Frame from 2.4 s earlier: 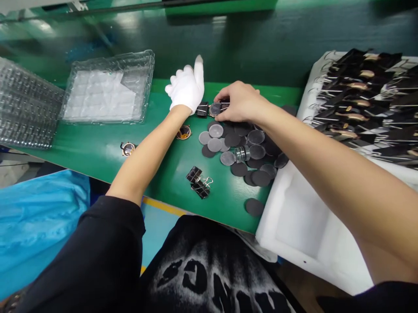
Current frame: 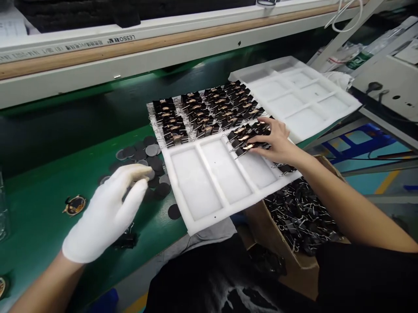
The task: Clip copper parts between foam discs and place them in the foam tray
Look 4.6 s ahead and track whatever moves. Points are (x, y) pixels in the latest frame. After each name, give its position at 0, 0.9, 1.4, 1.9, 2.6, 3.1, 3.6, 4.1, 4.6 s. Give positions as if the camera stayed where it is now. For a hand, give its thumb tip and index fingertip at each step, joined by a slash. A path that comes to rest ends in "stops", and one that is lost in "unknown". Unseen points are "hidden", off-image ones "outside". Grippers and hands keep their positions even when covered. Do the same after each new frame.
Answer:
copper part clipped between foam discs: (248, 144) (226, 162) stops
copper watch case ring: (75, 205) (75, 205) (78, 211) (84, 202) (129, 175) (122, 182) (124, 182) (119, 175) (123, 178)
black binder clip: (127, 241) (127, 241) (127, 241) (127, 241) (127, 241) (127, 241) (127, 241) (127, 241) (123, 214)
dark gray foam disc: hidden hidden hidden (151, 180) (140, 173) (132, 181) (131, 181) (127, 175) (134, 176)
left hand: (143, 183)/(151, 173) (140, 249)/(131, 222) (94, 214)/(79, 196) (92, 200)/(88, 189) (134, 174)/(142, 161) (140, 177)/(147, 174) (140, 179)/(146, 169) (123, 174)/(121, 195) (134, 197)/(112, 214)
right hand: (249, 149)/(248, 146) (184, 214)/(178, 214) (141, 216)/(139, 203) (143, 192)/(139, 182) (128, 181)/(123, 153) (123, 205)/(119, 162) (133, 190)/(128, 182) (119, 186)/(129, 177) (123, 179)/(133, 176)

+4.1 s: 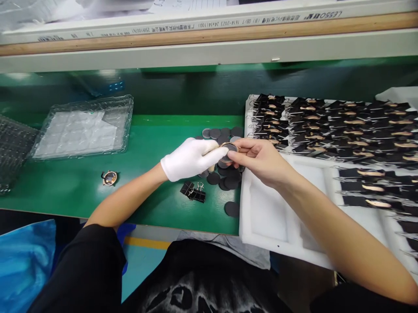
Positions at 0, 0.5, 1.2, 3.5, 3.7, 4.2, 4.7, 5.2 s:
copper watch case ring: (228, 149) (242, 153) (239, 164) (188, 130) (187, 130) (187, 131) (190, 122) (187, 139)
black binder clip: (197, 196) (207, 181) (224, 156) (181, 136) (181, 136) (182, 136) (182, 127) (178, 142)
dark gray foam disc: (228, 151) (244, 155) (239, 166) (188, 131) (187, 131) (187, 131) (190, 122) (187, 139)
left hand: (226, 149)/(210, 164) (219, 172)/(197, 175) (229, 165)/(200, 165) (179, 110)/(173, 111) (170, 113)/(165, 104) (172, 114)/(167, 102) (168, 111)/(175, 127) (164, 124)/(171, 149)
right hand: (226, 159)/(224, 153) (240, 155)/(236, 155) (235, 173)/(232, 164) (184, 134)/(188, 126) (183, 134)/(185, 127) (182, 135)/(185, 128) (178, 129)/(183, 120) (190, 191)/(193, 193)

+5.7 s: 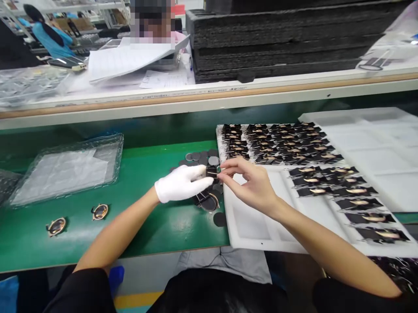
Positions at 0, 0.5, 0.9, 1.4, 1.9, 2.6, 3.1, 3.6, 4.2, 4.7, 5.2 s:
copper watch case ring: (210, 203) (210, 203) (214, 173) (215, 179) (213, 179) (218, 185) (222, 182) (228, 182) (221, 185) (269, 206) (299, 195)
black binder clip: (201, 198) (201, 198) (204, 174) (206, 179) (206, 179) (211, 186) (216, 185) (219, 181) (210, 183) (255, 204) (286, 196)
black binder clip: (212, 172) (224, 176) (226, 175) (225, 177) (224, 178) (228, 185) (233, 183) (238, 182) (233, 186) (288, 210) (316, 195)
dark gray foam disc: (210, 203) (210, 203) (214, 173) (215, 179) (213, 180) (218, 187) (222, 185) (227, 184) (219, 187) (266, 209) hidden
left hand: (210, 178)/(201, 183) (219, 174)/(204, 184) (210, 160)/(202, 171) (213, 166)/(204, 173) (214, 166)/(205, 171) (214, 170)/(209, 178) (220, 174)/(217, 178) (223, 188)/(225, 171) (228, 189)/(223, 181) (272, 214)/(276, 194) (326, 207)/(298, 199)
right hand: (222, 174)/(222, 168) (231, 178)/(227, 170) (231, 174)/(226, 172) (229, 176)/(225, 174) (228, 176)/(225, 176) (224, 184)/(221, 176) (227, 182)/(224, 178) (237, 178)/(226, 172) (232, 193)/(228, 181) (304, 214)/(299, 199) (352, 200)/(367, 188)

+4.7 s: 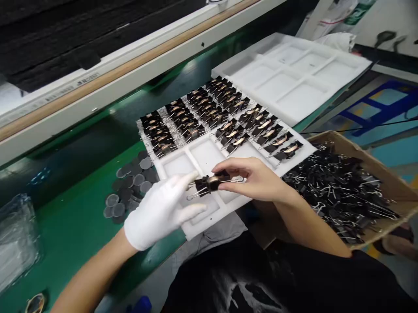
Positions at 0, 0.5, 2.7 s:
copper watch case ring: (213, 180) (236, 152) (252, 149)
black binder clip: (202, 185) (228, 158) (244, 155)
black binder clip: (223, 177) (243, 147) (259, 144)
left hand: (199, 200)/(197, 176) (244, 159)/(227, 162) (127, 199)/(122, 187)
right hand: (217, 187)/(212, 173) (259, 142)/(264, 126) (289, 188)/(290, 185)

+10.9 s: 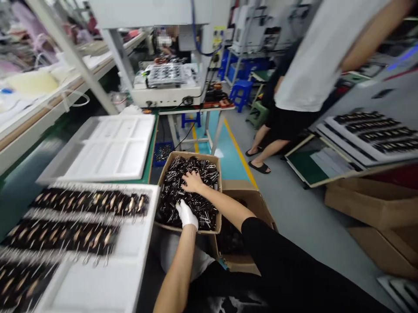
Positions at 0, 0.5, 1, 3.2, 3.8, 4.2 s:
handful of black binder clips: (185, 194) (186, 197) (188, 201) (82, 241) hidden hidden

